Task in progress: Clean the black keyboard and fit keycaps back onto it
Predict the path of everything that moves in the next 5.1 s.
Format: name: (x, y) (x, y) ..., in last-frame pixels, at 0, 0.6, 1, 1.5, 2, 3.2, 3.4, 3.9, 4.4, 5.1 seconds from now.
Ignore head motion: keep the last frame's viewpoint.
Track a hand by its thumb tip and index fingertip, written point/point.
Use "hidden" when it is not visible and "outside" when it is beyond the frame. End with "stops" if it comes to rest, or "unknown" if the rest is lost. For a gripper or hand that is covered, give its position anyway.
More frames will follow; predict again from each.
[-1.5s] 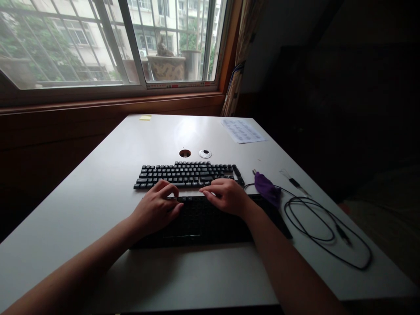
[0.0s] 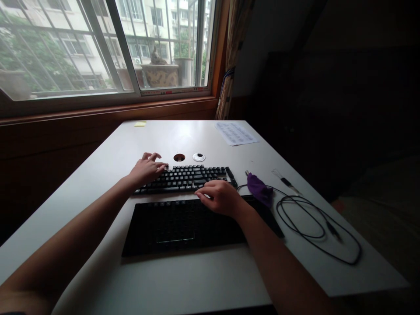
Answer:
black keycap: (167, 167) (167, 166) (167, 161) (187, 196) (189, 202) stops
left hand: (166, 166)/(168, 167) (168, 166)/(166, 164) (168, 162)/(166, 161) (186, 198)/(186, 194) (188, 203)/(189, 201) stops
right hand: (200, 194)/(198, 198) (200, 193)/(199, 196) (201, 192)/(200, 195) (207, 182)/(208, 189) (206, 183)/(208, 190) (205, 186)/(209, 193) (205, 186)/(208, 193) (204, 186)/(208, 193) (204, 187)/(205, 192) (203, 188)/(204, 192)

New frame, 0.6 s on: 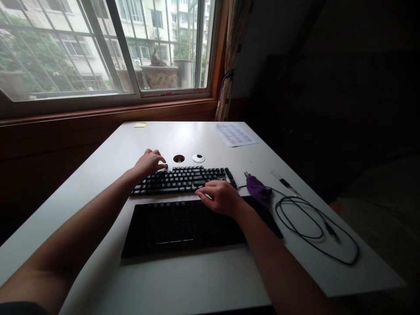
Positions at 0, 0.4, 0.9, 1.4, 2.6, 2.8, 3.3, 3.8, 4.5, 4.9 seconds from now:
black keycap: (167, 167) (167, 162) (187, 197) (189, 203) stops
left hand: (168, 167)/(166, 165) (168, 163)/(166, 162) (185, 199)/(185, 195) (188, 204)/(188, 202) stops
right hand: (199, 194)/(198, 197) (200, 193)/(199, 196) (206, 183)/(208, 190) (206, 184)/(208, 191) (204, 187)/(208, 194) (204, 187)/(208, 193) (204, 187)/(208, 194) (203, 188)/(205, 193) stops

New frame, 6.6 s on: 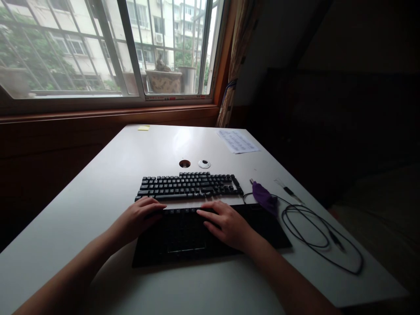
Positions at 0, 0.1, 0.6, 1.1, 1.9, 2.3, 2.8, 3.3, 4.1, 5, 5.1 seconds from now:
left hand: (160, 214)/(167, 209) (160, 214)/(167, 209) (160, 214)/(166, 209) (159, 215)/(166, 210) (158, 215)/(165, 211) (159, 215)/(167, 210) (158, 215)/(167, 209) (150, 215)/(160, 207) (148, 214)/(157, 208) (156, 190)/(157, 188) (163, 184)/(164, 183)
right hand: (207, 223)/(197, 212) (207, 223)/(197, 212) (213, 226)/(199, 214) (208, 231)/(198, 212) (209, 232)/(199, 215) (210, 228)/(200, 212) stops

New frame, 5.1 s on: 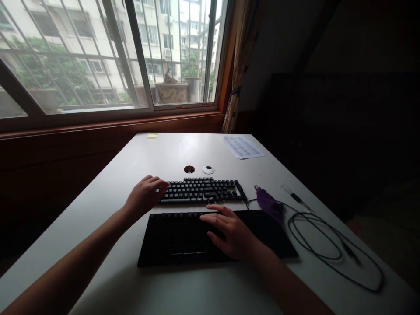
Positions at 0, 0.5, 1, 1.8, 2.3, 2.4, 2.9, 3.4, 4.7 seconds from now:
black keycap: (185, 179) (185, 178) (184, 178) (181, 178) (202, 201) (204, 219) (203, 224) stops
left hand: (167, 189)/(169, 188) (185, 177)/(184, 177) (187, 179)/(186, 178) (185, 178)/(183, 176) (198, 203)/(198, 197) (200, 222)/(201, 214) (200, 229)/(200, 221) (201, 228)/(199, 220) (202, 226)/(204, 220)
right hand: (211, 233)/(201, 218) (215, 227)/(208, 211) (218, 226)/(211, 210) (219, 224)/(211, 211) (223, 221)/(214, 211) (222, 224)/(214, 214) (215, 235)/(205, 221) (219, 235)/(209, 231) (214, 231)/(203, 222)

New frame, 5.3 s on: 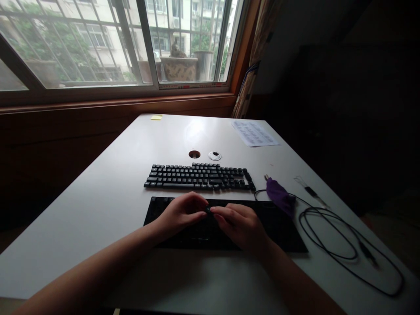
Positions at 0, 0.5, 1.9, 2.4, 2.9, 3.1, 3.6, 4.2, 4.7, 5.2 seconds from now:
black keycap: (209, 211) (209, 214) (209, 218) (208, 216) (208, 215) (200, 204) (194, 201) stops
left hand: (208, 215)/(207, 206) (208, 219)/(208, 212) (208, 226)/(198, 216) (207, 225)/(197, 210) (207, 225)/(201, 206) (200, 208)/(197, 206) (190, 204)/(193, 200) stops
right hand: (220, 216)/(212, 212) (217, 219)/(213, 217) (215, 223)/(213, 220) (214, 220)/(213, 218) (217, 220)/(210, 214) (222, 209)/(218, 203) (215, 202)/(212, 200) (214, 202)/(211, 202) (220, 212)/(210, 203) (220, 213)/(214, 204)

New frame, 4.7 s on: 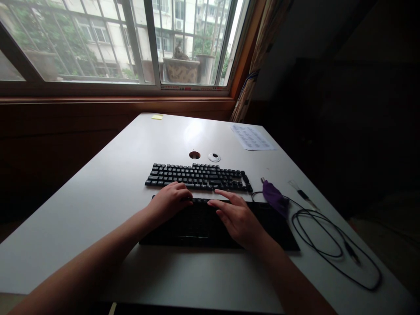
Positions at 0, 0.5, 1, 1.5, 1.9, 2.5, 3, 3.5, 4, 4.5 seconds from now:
black keycap: (194, 164) (194, 164) (194, 164) (194, 164) (194, 164) (194, 165) (194, 164) (192, 161) (197, 172) (208, 205)
left hand: (190, 202)/(191, 200) (190, 202)/(191, 200) (190, 191)/(190, 192) (185, 164)/(186, 166) (193, 162)/(193, 163) (194, 164)/(193, 163) (195, 164)/(194, 162) (191, 162)/(192, 162) (193, 174)/(198, 174) (197, 210)/(205, 207)
right hand: (221, 211)/(211, 202) (221, 212)/(215, 203) (220, 214)/(214, 202) (219, 212)/(213, 204) (219, 211)/(213, 204) (219, 211)/(213, 205) (219, 213)/(213, 206) (220, 212)/(214, 209) (224, 208)/(219, 208) (221, 207)/(219, 209)

